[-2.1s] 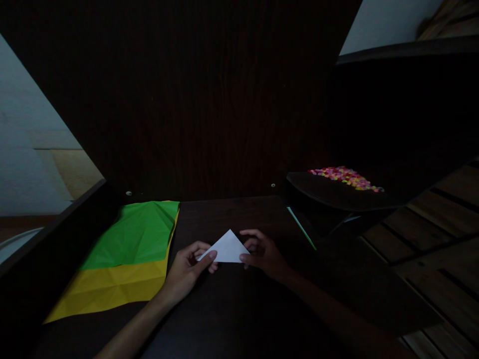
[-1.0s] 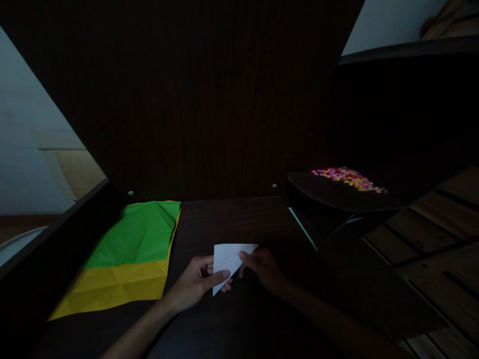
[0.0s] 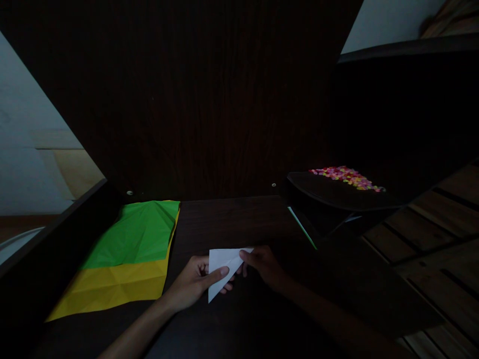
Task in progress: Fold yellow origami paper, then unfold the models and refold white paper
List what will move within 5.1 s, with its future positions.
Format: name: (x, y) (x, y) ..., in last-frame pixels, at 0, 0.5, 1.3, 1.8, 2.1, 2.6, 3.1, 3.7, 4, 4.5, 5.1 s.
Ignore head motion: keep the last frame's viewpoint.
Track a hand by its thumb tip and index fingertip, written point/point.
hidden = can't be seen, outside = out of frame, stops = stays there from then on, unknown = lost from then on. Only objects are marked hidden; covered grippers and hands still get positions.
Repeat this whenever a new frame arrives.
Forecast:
folded white origami paper: (224, 265) (225, 263) (231, 262) (232, 263) (227, 255) (225, 251) stops
left hand: (230, 272)/(234, 272) (230, 268)/(232, 273) (226, 279)/(237, 259) (227, 279)/(238, 258) (224, 272)/(232, 250) (223, 270)/(226, 248) (222, 271)/(227, 248) stops
right hand: (241, 252)/(240, 271) (236, 258)/(239, 272) (239, 251)/(241, 247) (243, 248)/(238, 243) (234, 268)/(225, 253) (231, 272)/(223, 257) (231, 270)/(224, 249) (232, 264)/(227, 241) (233, 261)/(228, 240) (234, 261)/(228, 238) (240, 257)/(232, 240)

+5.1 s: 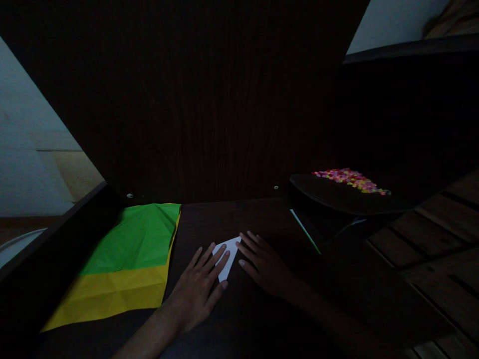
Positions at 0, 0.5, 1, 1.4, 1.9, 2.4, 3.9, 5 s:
left hand: (225, 283)/(234, 255) (220, 272)/(227, 260) (216, 273)/(224, 265) (217, 274)/(225, 265) (216, 272)/(225, 264) (218, 272)/(225, 263) (223, 274)/(227, 256) (213, 261)/(219, 251)
right hand: (242, 263)/(235, 245) (245, 259)/(239, 255) (244, 261)/(238, 260) (243, 264)/(238, 262) (244, 262)/(239, 259) (245, 259)/(239, 259) (247, 270)/(242, 265) (244, 268)/(240, 263)

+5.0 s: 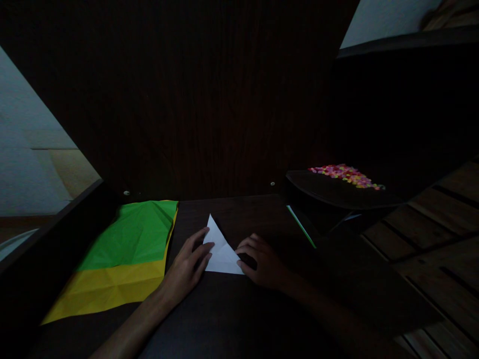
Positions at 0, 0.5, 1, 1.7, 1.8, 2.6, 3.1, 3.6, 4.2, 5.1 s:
folded white origami paper: (221, 253) (225, 257) (227, 258) (229, 258) (229, 258) (231, 260) (231, 260) (231, 261) (233, 264) (236, 267)
left hand: (209, 255)/(215, 245) (218, 270)/(221, 254) (219, 277)/(222, 257) (212, 266)/(222, 260) (213, 267)/(222, 261) (219, 276)/(224, 262) (218, 275)/(224, 248) (219, 274)/(223, 247) (218, 275)/(223, 249) (218, 271)/(222, 249)
right hand: (240, 262)/(236, 257) (242, 259)/(237, 257) (245, 253)/(239, 256) (247, 250)/(241, 252) (247, 252)/(240, 252) (244, 253)/(238, 254) (242, 251)/(239, 253) (244, 249)/(237, 246) (239, 255)/(235, 254) (243, 250)/(235, 247)

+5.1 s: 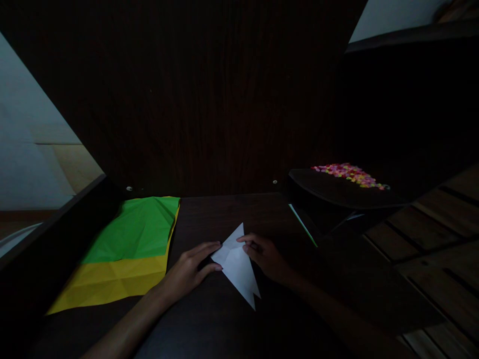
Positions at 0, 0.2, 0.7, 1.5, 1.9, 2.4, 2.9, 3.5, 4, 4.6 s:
left hand: (219, 267)/(224, 246) (219, 266)/(223, 246) (220, 266)/(224, 249) (219, 260)/(223, 248) (216, 252)/(216, 243) (216, 252)/(214, 240) (220, 253)/(216, 236) (222, 259)/(223, 247) (222, 258)/(223, 246) (218, 252)/(215, 231)
right hand: (244, 247)/(236, 244) (245, 247)/(236, 242) (248, 242)/(240, 231) (260, 232)/(245, 233) (256, 245)/(244, 231) (242, 256)/(245, 227) (245, 274)/(240, 228) (250, 290)/(237, 229) (250, 294)/(239, 228) (241, 265)/(245, 222)

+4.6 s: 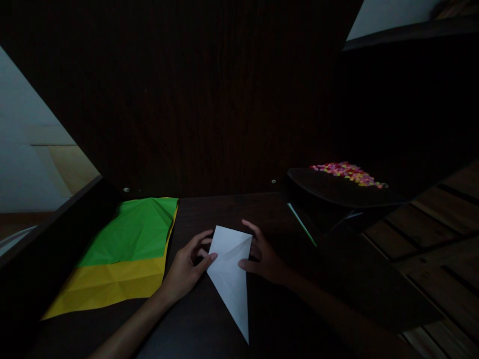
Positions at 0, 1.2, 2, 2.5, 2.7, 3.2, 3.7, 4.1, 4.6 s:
left hand: (216, 253)/(213, 232) (220, 266)/(227, 255) (218, 264)/(225, 247) (219, 266)/(224, 256) (220, 268)/(226, 252) (220, 273)/(230, 248) (223, 278)/(233, 250) (224, 280)/(233, 250) (225, 299)/(233, 253)
right hand: (240, 267)/(243, 222) (239, 261)/(249, 223) (238, 262)/(235, 255) (239, 264)/(237, 264) (239, 264)/(231, 256) (237, 263)/(228, 248) (239, 273)/(233, 269) (244, 273)/(238, 275) (250, 263)/(238, 256)

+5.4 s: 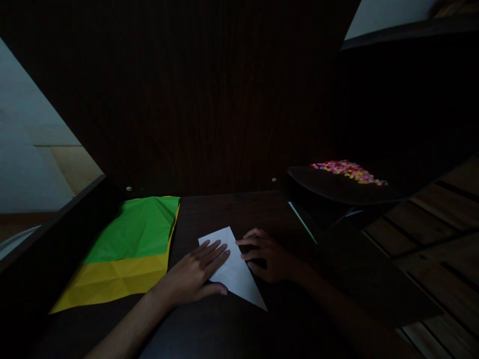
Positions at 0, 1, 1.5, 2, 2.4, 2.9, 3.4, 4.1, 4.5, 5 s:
folded white origami paper: (230, 264) (219, 233) (220, 247) (228, 262) (229, 255) (231, 254) (231, 250) (234, 247) (233, 240) (231, 238)
left hand: (224, 295)/(234, 254) (204, 250)/(211, 244) (208, 236)/(207, 230) (214, 251)/(217, 239) (218, 257)/(220, 241) (223, 266)/(221, 248) (220, 260)/(220, 252) (221, 273)/(223, 247) (219, 265)/(220, 239) (219, 261)/(219, 240)
right hand: (250, 265)/(241, 263) (246, 255)/(239, 232) (245, 246)/(242, 228) (242, 264)/(236, 237) (245, 254)/(238, 233) (246, 252)/(237, 234) (246, 248)/(241, 239) (247, 244)/(244, 228) (247, 252)/(241, 229) (246, 254)/(238, 231)

